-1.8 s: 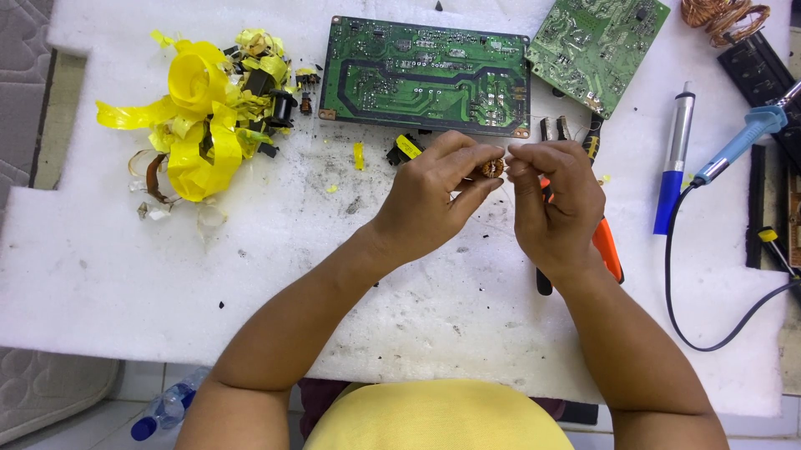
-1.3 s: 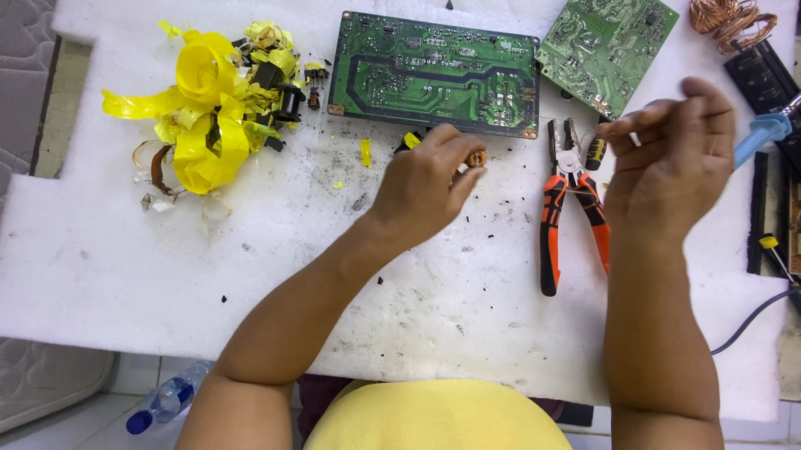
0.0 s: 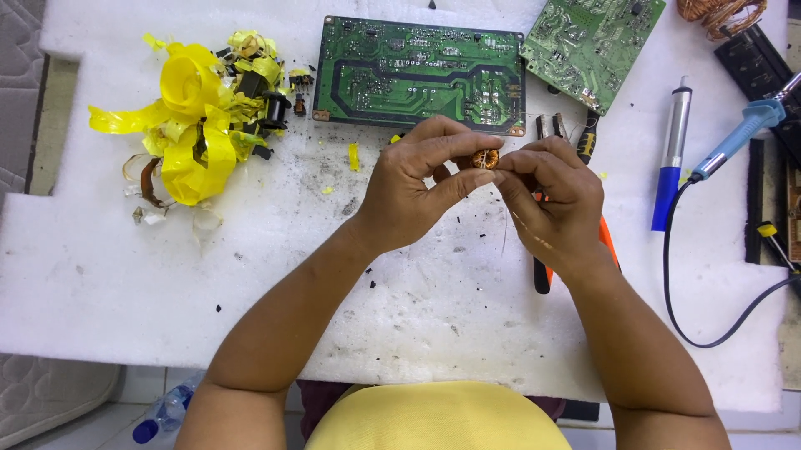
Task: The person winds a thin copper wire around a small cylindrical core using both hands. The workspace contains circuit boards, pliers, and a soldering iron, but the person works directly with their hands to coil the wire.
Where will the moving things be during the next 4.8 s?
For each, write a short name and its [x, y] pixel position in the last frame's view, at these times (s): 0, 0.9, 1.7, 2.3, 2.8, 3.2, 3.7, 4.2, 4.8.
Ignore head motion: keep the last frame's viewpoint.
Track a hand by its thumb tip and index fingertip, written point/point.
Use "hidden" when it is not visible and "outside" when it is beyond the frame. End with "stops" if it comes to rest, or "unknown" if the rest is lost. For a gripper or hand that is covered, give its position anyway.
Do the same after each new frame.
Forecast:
small ring core wound with copper wire: [486, 159] [483, 157] [472, 149] [403, 90] [323, 39] [445, 110] [476, 143] [495, 165] [496, 170]
left hand: [490, 176]/[497, 143] [487, 169]/[491, 136] [471, 155]/[476, 131] [410, 101]/[405, 72] [328, 55]/[325, 36] [445, 122]/[447, 88] [477, 156]/[480, 121] [494, 178]/[501, 146] [494, 184]/[502, 151]
right hand: [493, 171]/[500, 174] [499, 166]/[504, 147] [484, 179]/[488, 175] [451, 300]/[466, 294] [449, 285]/[426, 248] [496, 170]/[500, 150] [498, 164]/[499, 156] [511, 166]/[506, 164] [515, 158]/[513, 155]

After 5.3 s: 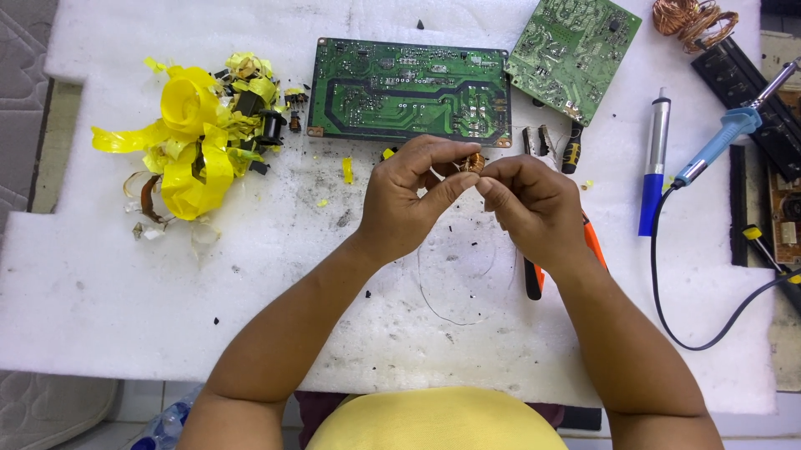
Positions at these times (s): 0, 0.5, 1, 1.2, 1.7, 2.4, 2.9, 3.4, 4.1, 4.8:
small ring core wound with copper wire: [473, 164] [484, 179] [473, 163] [480, 172] [472, 175] [465, 161] [341, 74] [334, 68] [456, 150] [468, 162]
left hand: [471, 175]/[472, 145] [481, 191]/[486, 160] [468, 175]/[476, 145] [476, 183]/[481, 153] [472, 179]/[473, 156] [467, 171]/[468, 144] [351, 84]/[339, 60] [339, 82]/[330, 58] [455, 164]/[459, 138] [464, 173]/[470, 141]
right hand: [484, 182]/[479, 179] [488, 186]/[485, 191] [487, 186]/[482, 188] [494, 178]/[486, 186] [476, 184]/[489, 168] [472, 218]/[484, 216] [414, 323]/[420, 315] [448, 319]/[421, 320] [490, 184]/[514, 180] [494, 179]/[489, 179]

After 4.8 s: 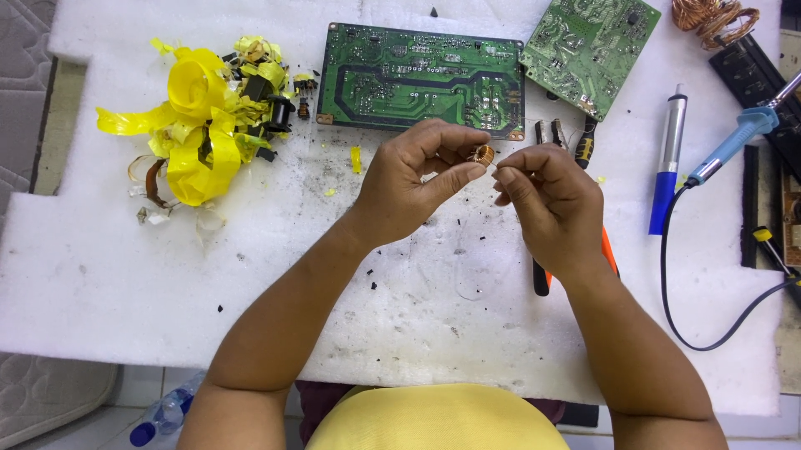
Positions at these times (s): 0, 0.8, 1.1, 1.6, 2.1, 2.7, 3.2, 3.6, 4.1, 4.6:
small ring core wound with copper wire: [482, 155] [495, 174] [470, 146] [483, 164] [469, 150] [430, 110] [323, 41] [346, 52] [433, 116] [482, 158]
left hand: [478, 166]/[484, 133] [496, 187]/[503, 154] [472, 161]/[473, 125] [486, 173]/[493, 146] [473, 158]/[475, 134] [436, 123]/[431, 90] [327, 53]/[321, 32] [356, 65]/[347, 46] [437, 124]/[431, 97] [483, 173]/[484, 138]
right hand: [507, 173]/[502, 173] [511, 172]/[508, 171] [502, 176]/[500, 171] [494, 182]/[510, 160] [482, 213]/[489, 198] [449, 249]/[434, 223] [445, 286]/[484, 290] [464, 243]/[475, 242] [549, 214]/[578, 162] [500, 179]/[500, 164]

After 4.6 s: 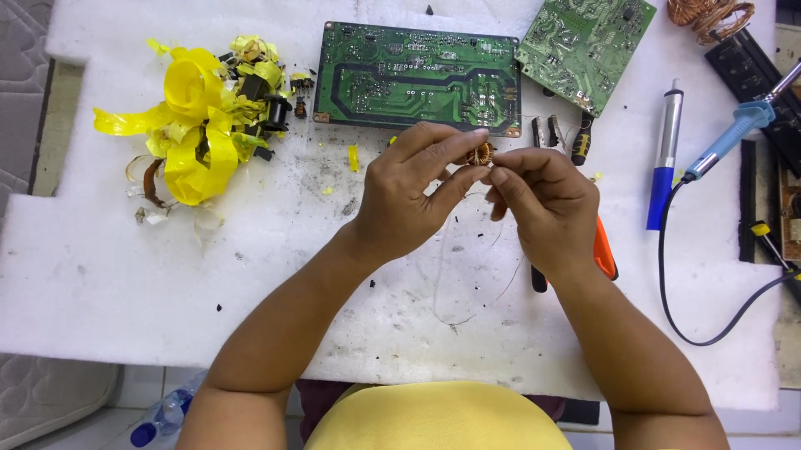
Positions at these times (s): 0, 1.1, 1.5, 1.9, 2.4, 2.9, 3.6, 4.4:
small ring core wound with copper wire: [479, 154] [486, 150] [483, 147] [491, 162] [482, 161] [492, 175] [422, 112] [285, 39]
left hand: [481, 168]/[481, 134] [482, 163]/[490, 133] [473, 153]/[484, 132] [489, 177]/[494, 142] [486, 172]/[489, 141] [496, 180]/[494, 157] [428, 114]/[421, 95] [291, 47]/[279, 30]
right hand: [498, 176]/[498, 161] [518, 165]/[514, 158] [496, 180]/[488, 177] [508, 175]/[510, 172] [490, 172]/[501, 155] [486, 181]/[506, 195] [459, 266]/[453, 266] [463, 303]/[452, 295]

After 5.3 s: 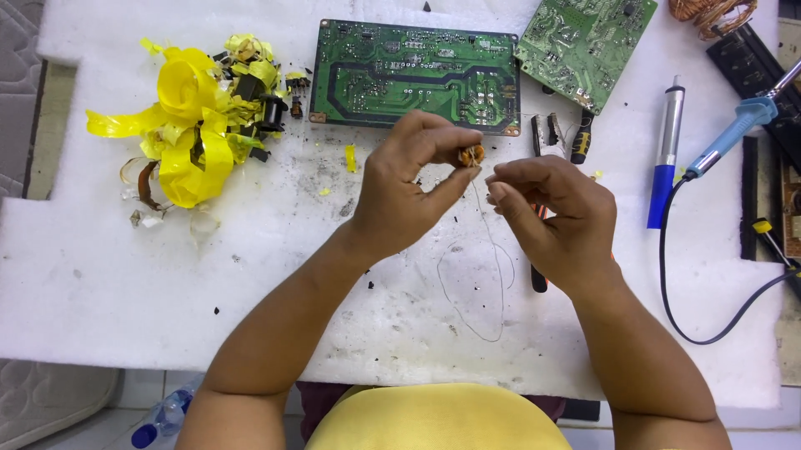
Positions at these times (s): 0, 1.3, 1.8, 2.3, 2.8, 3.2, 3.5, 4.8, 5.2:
small ring core wound with copper wire: [472, 155] [489, 174] [491, 179] [489, 179] [487, 182] [491, 187] [490, 187] [486, 181] [461, 155]
left hand: [478, 166]/[478, 134] [494, 186]/[494, 157] [493, 193]/[499, 160] [485, 185]/[496, 156] [482, 186]/[487, 162] [487, 194]/[497, 173] [485, 191]/[496, 171] [485, 192]/[497, 168] [463, 166]/[470, 144]
right hand: [496, 186]/[499, 177] [499, 182]/[512, 169] [499, 191]/[502, 174] [508, 178]/[499, 169] [507, 184]/[498, 175] [509, 180]/[509, 179] [515, 178]/[514, 178] [500, 189]/[507, 185] [507, 184]/[512, 212]

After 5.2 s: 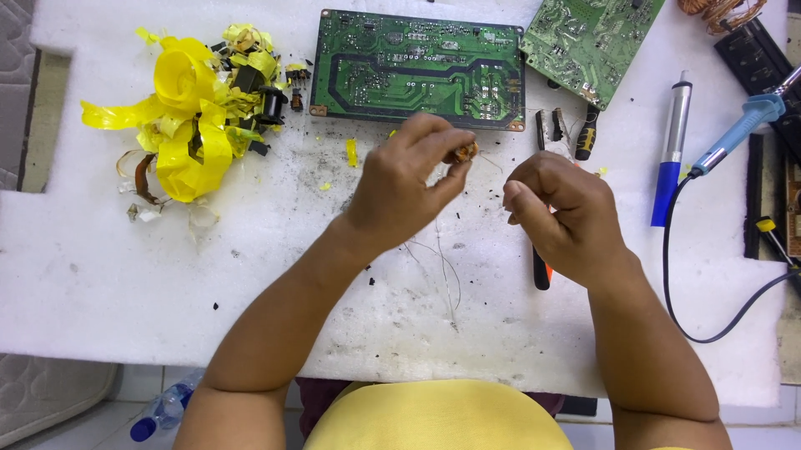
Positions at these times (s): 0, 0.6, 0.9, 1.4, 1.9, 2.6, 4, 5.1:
small ring core wound with copper wire: [464, 151] [482, 167] [482, 168] [485, 171] [491, 161] [477, 157] [471, 146] [465, 138]
left hand: [467, 162]/[474, 140] [483, 175]/[489, 157] [479, 171]/[488, 156] [483, 178]/[495, 159] [483, 172]/[497, 139] [473, 166]/[482, 136] [469, 156]/[477, 127] [468, 149]/[472, 114]
right hand: [512, 181]/[516, 209] [503, 171]/[509, 176] [496, 170]/[498, 168] [495, 172]/[497, 175] [510, 168]/[506, 157] [515, 173]/[510, 183] [506, 149]/[501, 146] [500, 159]/[495, 177]

